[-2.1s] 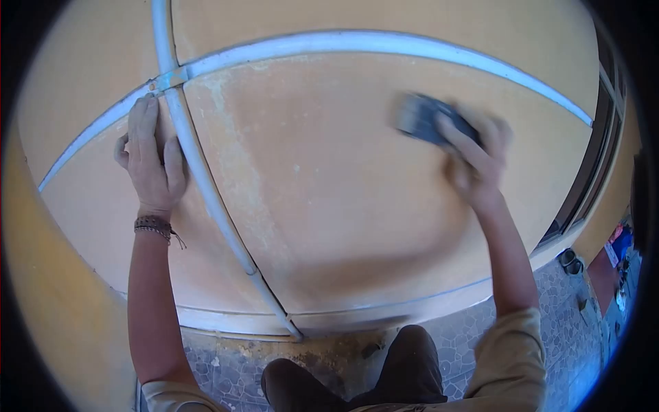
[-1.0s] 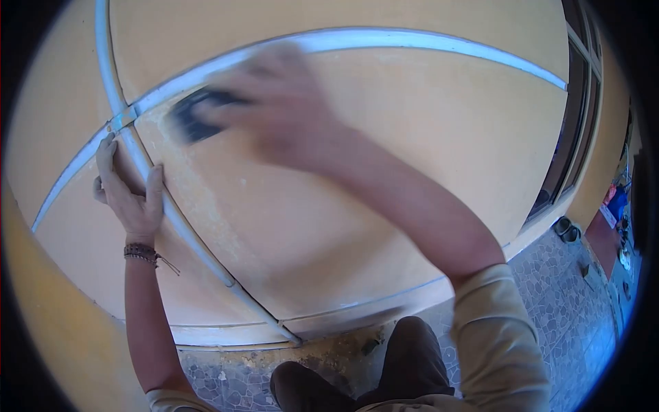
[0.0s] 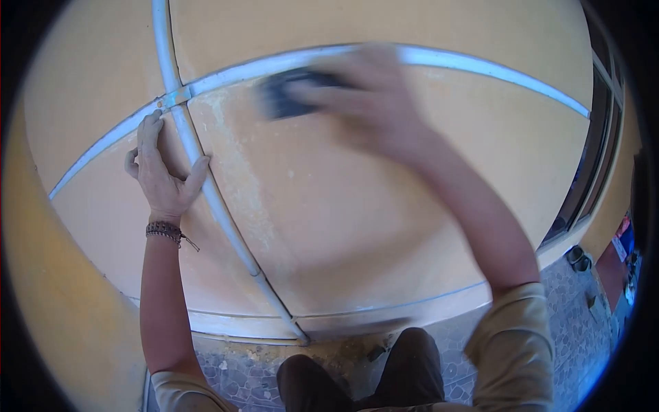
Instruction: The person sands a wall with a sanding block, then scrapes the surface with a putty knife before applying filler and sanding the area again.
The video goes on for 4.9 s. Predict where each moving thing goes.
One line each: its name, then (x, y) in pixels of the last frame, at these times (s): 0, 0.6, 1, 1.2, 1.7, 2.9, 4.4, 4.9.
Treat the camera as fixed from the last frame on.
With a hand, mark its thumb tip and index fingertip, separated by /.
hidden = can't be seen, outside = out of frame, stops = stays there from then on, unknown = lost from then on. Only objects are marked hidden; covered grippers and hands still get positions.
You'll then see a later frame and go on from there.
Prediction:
black sanding block: (321, 89) (451, 73) (478, 77) (273, 87) (274, 79) (467, 76) (266, 93) (260, 97)
left hand: (203, 153)/(161, 117) (193, 132)/(156, 117) (192, 133)/(154, 112) (192, 132)/(154, 112) (190, 133)/(157, 112) (179, 122)/(167, 116) (184, 123)/(165, 130) (189, 125)/(168, 130)
right hand: (339, 104)/(303, 91) (443, 87)/(423, 63) (484, 95)/(470, 71) (293, 104)/(253, 95) (302, 98)/(269, 91) (466, 93)/(463, 72) (289, 109)/(250, 104) (278, 122)/(245, 110)

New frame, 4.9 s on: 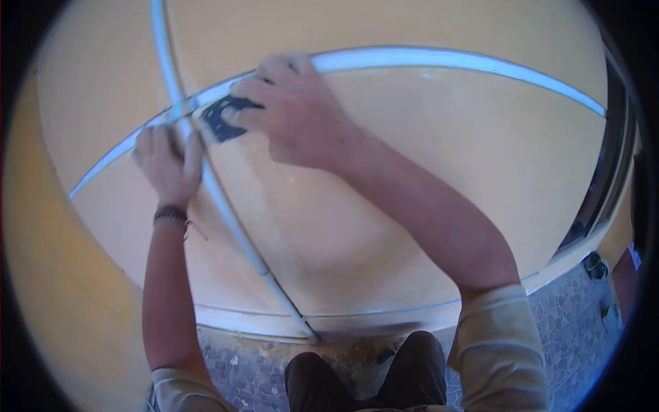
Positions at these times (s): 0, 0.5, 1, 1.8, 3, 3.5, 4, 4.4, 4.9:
black sanding block: (255, 107) (344, 107) (446, 91) (356, 183) (333, 206) (338, 265) (339, 229) (356, 252) (349, 258)
left hand: (195, 133)/(175, 139) (195, 135)/(170, 140) (191, 134)/(171, 142) (211, 155)/(178, 132) (214, 164)/(185, 148) (210, 173)/(184, 166) (220, 174)/(194, 165) (235, 204)/(209, 196) (371, 272)/(340, 251)
right hand: (275, 129)/(241, 120) (361, 125)/(333, 118) (457, 117)/(432, 93) (359, 203)/(342, 183) (389, 190)/(393, 184) (340, 276)/(323, 265) (348, 237)/(327, 228) (356, 268)/(345, 255) (363, 278)/(356, 263)

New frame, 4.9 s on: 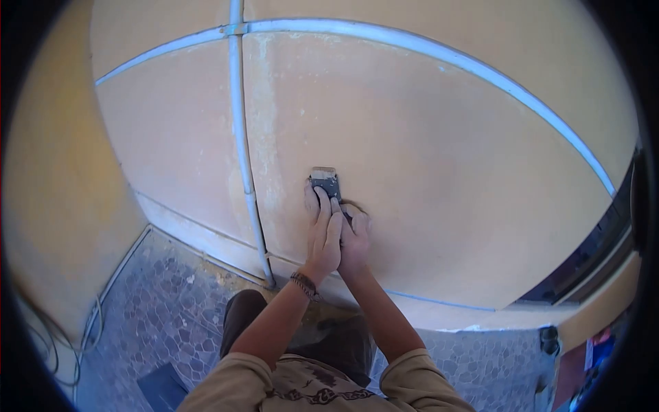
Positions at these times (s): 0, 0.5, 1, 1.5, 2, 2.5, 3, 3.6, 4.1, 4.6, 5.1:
black sanding block: (327, 201) (327, 176) (340, 213) (342, 200) (310, 177) (309, 126) (321, 58) (358, 131) (386, 169) (374, 215) (386, 207)
left hand: (341, 220)/(322, 192) (339, 191)/(318, 167) (354, 220)/(348, 200) (352, 209)/(347, 185) (320, 187)/(316, 169) (314, 147)/(315, 122) (334, 106)/(330, 72) (366, 156)/(361, 123) (385, 192)/(386, 168) (380, 222)/(390, 207) (382, 218)/(402, 204)
right hand: (333, 223)/(332, 207) (420, 237)/(423, 227) (423, 243)/(424, 232) (475, 170)/(492, 152) (463, 172)/(483, 154) (464, 171)/(484, 154) (467, 175)/(484, 158) (468, 176)/(485, 158) (468, 178)/(486, 161) (467, 180)/(483, 163) (484, 193)/(495, 177)

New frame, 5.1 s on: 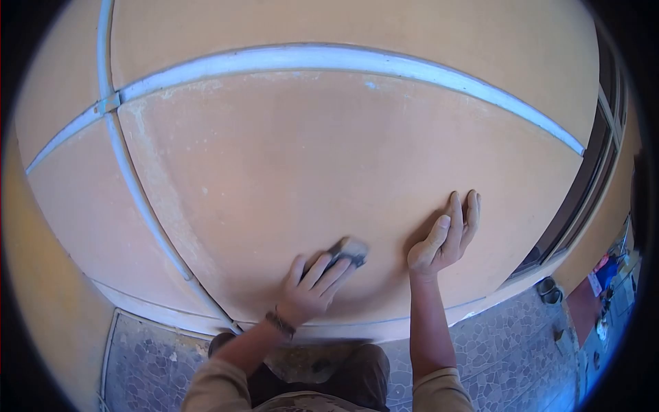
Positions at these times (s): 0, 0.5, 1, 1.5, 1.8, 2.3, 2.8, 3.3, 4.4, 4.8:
black sanding block: (338, 262) (357, 205) (274, 202) (213, 149) (253, 295) (246, 271) (285, 233) (322, 130) (380, 227) (434, 127)
left hand: (337, 274)/(355, 254) (359, 239)/(374, 205) (282, 233)/(279, 197) (225, 188)/(223, 147) (267, 298)/(254, 284) (263, 281)/(250, 265) (296, 255)/(286, 228) (330, 180)/(329, 133) (367, 257)/(382, 235) (415, 171)/(438, 134)
right hand: (451, 220)/(459, 195) (444, 217)/(455, 196) (439, 223)/(454, 202) (439, 228)/(451, 209) (438, 226)/(451, 208) (438, 226)/(450, 207) (442, 230)/(451, 209) (441, 231)/(449, 211) (441, 233)/(446, 215) (442, 234)/(445, 216)

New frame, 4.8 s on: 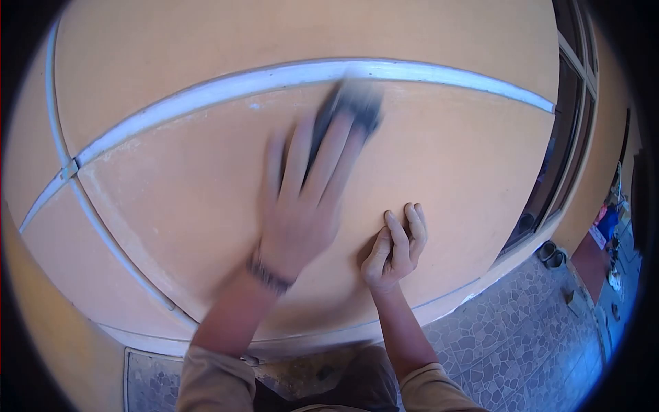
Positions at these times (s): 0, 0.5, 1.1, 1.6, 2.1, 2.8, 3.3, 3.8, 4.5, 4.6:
black sanding block: (342, 126) (263, 207) (235, 293) (201, 265) (167, 222) (266, 308) (289, 352) (305, 362) (337, 360) (341, 359)
left hand: (332, 177)/(347, 132) (267, 255)/(264, 224) (248, 307)/(240, 293) (219, 292)/(204, 278) (190, 252)/(173, 226) (271, 323)/(269, 308) (294, 376)/(283, 362) (191, 226)/(148, 194) (262, 311)/(251, 294) (226, 284)/(205, 261)
right hand: (392, 232)/(390, 213) (393, 233)/(390, 214) (387, 233)/(392, 212) (382, 233)/(388, 211) (380, 233)/(386, 212) (383, 234)/(390, 211) (294, 359)/(291, 350) (305, 362)/(301, 354) (344, 353)/(342, 343) (349, 350)/(343, 348)

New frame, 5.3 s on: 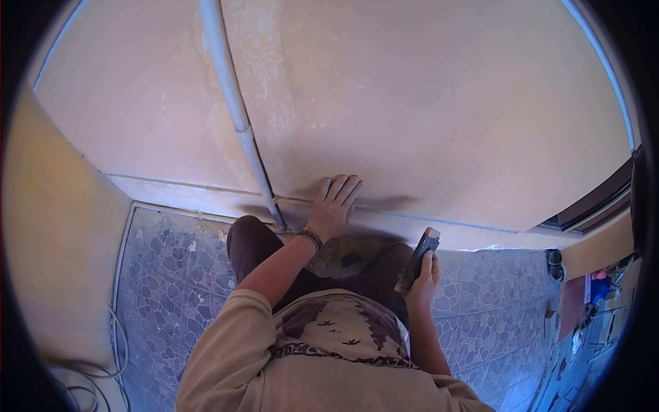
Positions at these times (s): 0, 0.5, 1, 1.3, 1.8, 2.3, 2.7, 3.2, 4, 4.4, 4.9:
black sanding block: (417, 262) (436, 235) (402, 148) (410, 156) (419, 210) (438, 221) (457, 228) (430, 218) (368, 213) (346, 210) (351, 210)
left hand: (354, 204)/(359, 184) (194, 237)/(186, 234) (234, 269)/(228, 263) (253, 187)/(243, 172) (259, 155)/(253, 163) (344, 217)/(357, 204) (310, 230)/(323, 220) (325, 246)/(338, 234) (222, 179)/(237, 165) (229, 184)/(236, 183) (278, 226)/(288, 220)
right hand: (431, 253)/(420, 253) (448, 227)/(453, 214) (410, 155)/(417, 142) (411, 160)/(429, 155) (434, 210)/(428, 209) (457, 222)/(450, 218) (474, 230)/(469, 227) (449, 219)/(448, 221) (377, 212)/(378, 216) (358, 209)/(360, 213) (355, 207)/(359, 211)

